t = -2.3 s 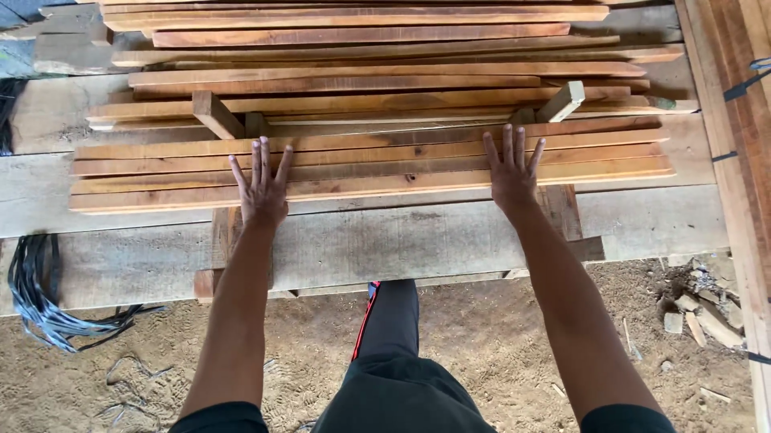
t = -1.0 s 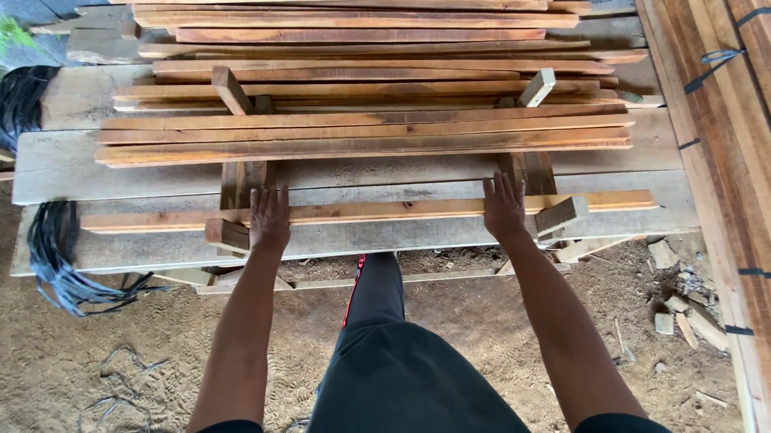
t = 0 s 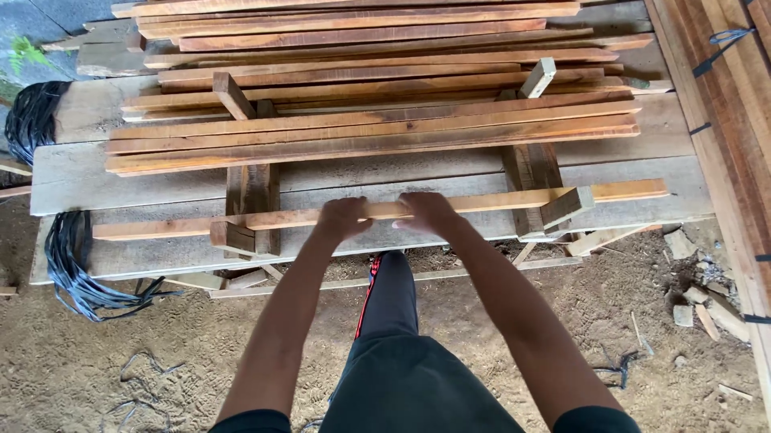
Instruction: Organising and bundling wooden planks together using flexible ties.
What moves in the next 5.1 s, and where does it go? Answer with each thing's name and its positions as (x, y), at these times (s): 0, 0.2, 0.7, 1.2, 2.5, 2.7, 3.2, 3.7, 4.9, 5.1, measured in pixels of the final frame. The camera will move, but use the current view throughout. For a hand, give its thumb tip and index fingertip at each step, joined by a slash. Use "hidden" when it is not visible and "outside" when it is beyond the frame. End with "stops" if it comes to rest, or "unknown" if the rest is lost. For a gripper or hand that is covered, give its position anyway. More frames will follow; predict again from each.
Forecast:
yellowish wooden plank: (373, 142) (373, 142) (373, 142) (373, 142) (384, 143) (387, 130) (385, 146) (385, 169) (389, 190) (385, 191)
left hand: (369, 224)/(360, 210) (332, 223)/(318, 223) (310, 200)/(303, 214) (326, 191)/(309, 200) (310, 157)/(292, 182) (307, 143)/(299, 138) (318, 162)/(310, 162) (318, 178)/(310, 173) (381, 219)/(382, 197) (320, 225)/(313, 199)
right hand: (402, 224)/(405, 207) (450, 216)/(459, 207) (475, 188)/(492, 201) (474, 174)/(493, 180) (503, 143)/(512, 162) (497, 128)/(507, 127) (470, 153)/(478, 153) (475, 168)/(482, 167) (421, 216)/(418, 186) (473, 216)/(471, 184)

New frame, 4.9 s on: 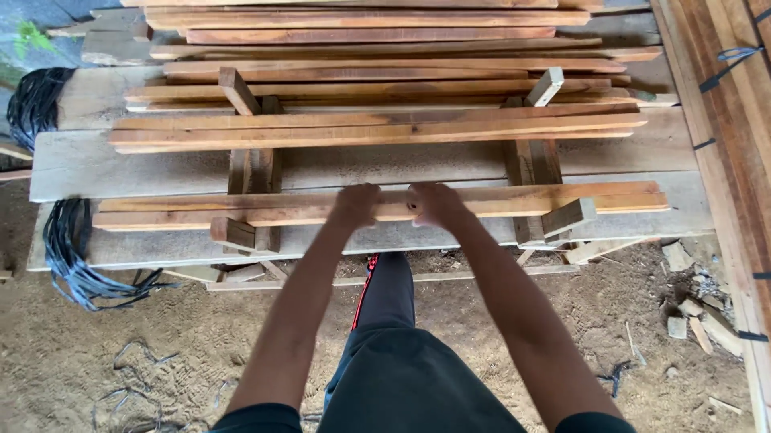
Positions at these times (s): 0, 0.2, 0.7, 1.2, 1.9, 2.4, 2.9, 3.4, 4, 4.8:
orange wooden plank with small knot: (378, 132) (378, 132) (378, 132) (378, 132) (378, 132) (381, 140) (377, 149) (373, 145) (376, 152) (369, 183)
left hand: (372, 226)/(373, 203) (308, 230)/(302, 203) (298, 233)/(290, 201) (320, 204)/(291, 201) (313, 143)/(304, 166) (305, 146)/(303, 157) (300, 153)/(301, 163) (304, 141)/(301, 139) (314, 151)/(305, 152) (310, 182)/(300, 182)
right hand: (411, 224)/(410, 193) (465, 225)/(463, 192) (496, 224)/(491, 187) (466, 188)/(485, 191) (486, 134)/(481, 153) (493, 130)/(489, 146) (491, 140)/(488, 150) (468, 132)/(472, 130) (464, 147)/(472, 145) (470, 183)/(473, 180)

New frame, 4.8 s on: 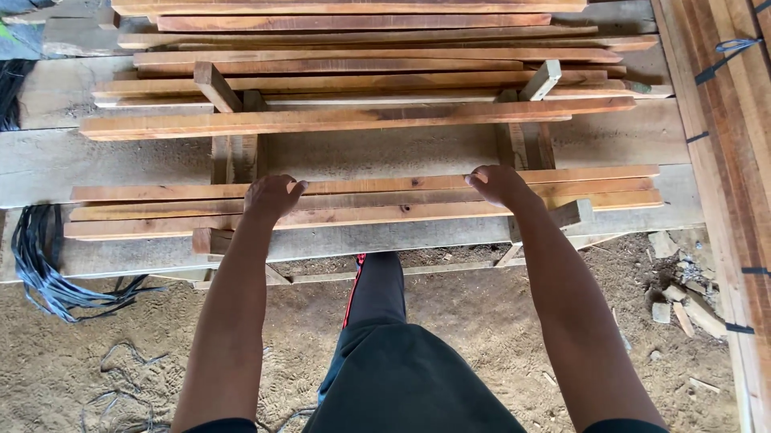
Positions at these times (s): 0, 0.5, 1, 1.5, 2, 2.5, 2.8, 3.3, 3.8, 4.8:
wooden plank with dark reddish patch: (360, 118) (360, 118) (360, 118) (360, 118) (360, 118) (360, 118) (370, 125) (367, 121) (369, 135) (367, 169)
left hand: (302, 184)/(293, 184) (375, 236)/(357, 187) (288, 243)/(272, 197) (292, 234)/(274, 197) (312, 179)/(287, 181) (317, 139)/(312, 116) (330, 137)/(310, 124) (325, 129)/(306, 126) (327, 142)/(304, 141) (315, 175)/(301, 174)
right hand: (471, 183)/(474, 180) (406, 237)/(404, 183) (483, 232)/(484, 184) (470, 237)/(478, 182) (457, 171)/(474, 175) (462, 142)/(462, 98) (432, 125)/(450, 110) (439, 117)/(451, 118) (437, 127)/(451, 125) (437, 165)/(449, 163)

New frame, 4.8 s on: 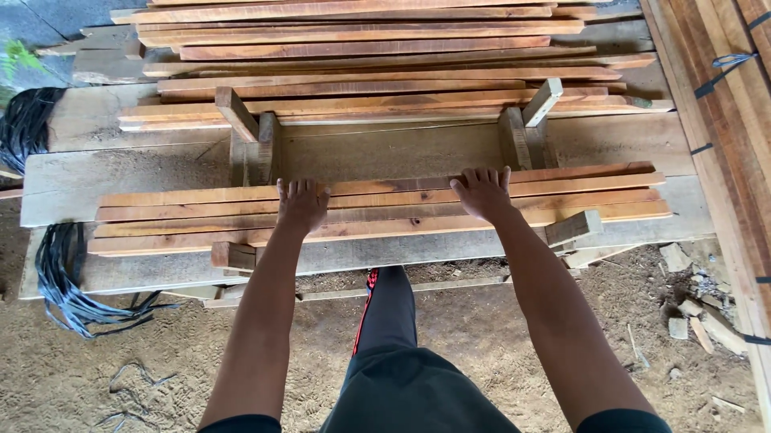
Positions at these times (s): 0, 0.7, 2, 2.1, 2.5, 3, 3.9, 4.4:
left hand: (327, 192)/(313, 191) (401, 207)/(397, 179) (321, 189)/(305, 185) (321, 191)/(304, 185) (317, 190)/(304, 183) (320, 191)/(308, 186) (445, 189)/(427, 182) (470, 187)/(454, 175)
right hand: (448, 183)/(460, 180) (401, 200)/(405, 176) (478, 178)/(495, 171) (480, 179)/(496, 170) (480, 180)/(496, 170) (479, 181)/(494, 170) (479, 176)/(491, 170) (576, 182)/(581, 161)

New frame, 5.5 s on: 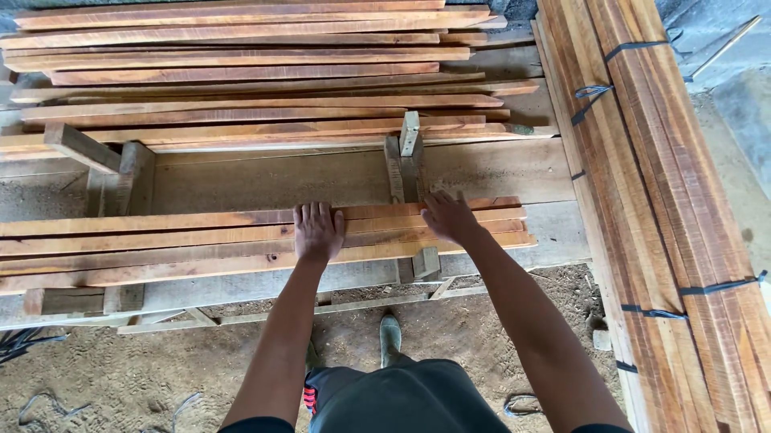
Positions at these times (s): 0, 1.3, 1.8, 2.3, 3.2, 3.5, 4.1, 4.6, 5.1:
wooden plank with dark reddish patch: (239, 219) (240, 224) (243, 220) (235, 221) (230, 224) (230, 224) (219, 225) (212, 220) (212, 220)
left hand: (340, 215)/(327, 213) (203, 227)/(197, 227) (214, 225)/(198, 220) (211, 224)/(197, 222) (68, 230)/(65, 222) (62, 229)/(62, 231) (46, 235)/(48, 213) (58, 256)/(50, 228) (42, 261)/(33, 231)
right hand: (424, 210)/(425, 199) (328, 222)/(347, 212) (334, 220)/(348, 207) (333, 220)/(348, 208) (155, 237)/(195, 224) (162, 232)/(187, 226) (160, 229)/(170, 210) (152, 225)/(156, 214) (157, 227)/(166, 207)

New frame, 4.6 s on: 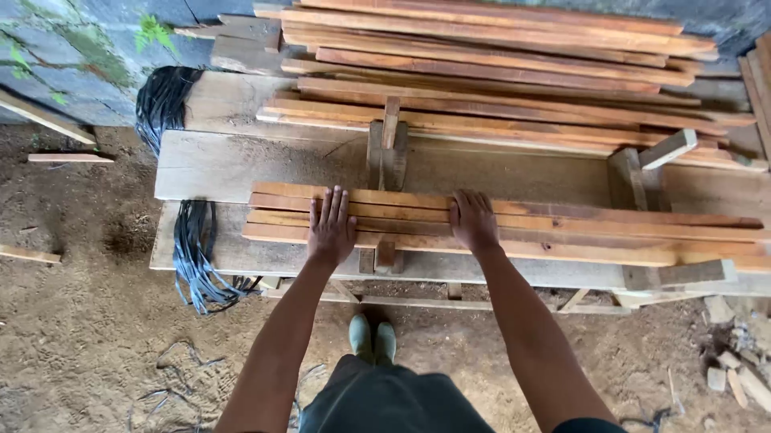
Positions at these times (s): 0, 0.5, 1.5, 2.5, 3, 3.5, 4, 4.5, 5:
black flexible tie strip: hidden hidden hidden hidden hidden (237, 256) (189, 167) (286, 170) (298, 155)
left hand: (353, 219)/(345, 193) (347, 221)/(345, 193) (272, 215)/(268, 187) (265, 220)/(272, 204) (237, 230)/(222, 227) (211, 201)/(216, 207) (191, 162)/(204, 168) (276, 206)/(279, 207) (311, 163)/(334, 172)
right hand: (453, 202)/(454, 193) (444, 205)/(456, 188) (414, 218)/(435, 194) (310, 233)/(328, 199) (309, 231)/(329, 197) (304, 232)/(327, 200) (307, 233)/(327, 199) (273, 167)/(268, 163) (340, 205)/(340, 222)

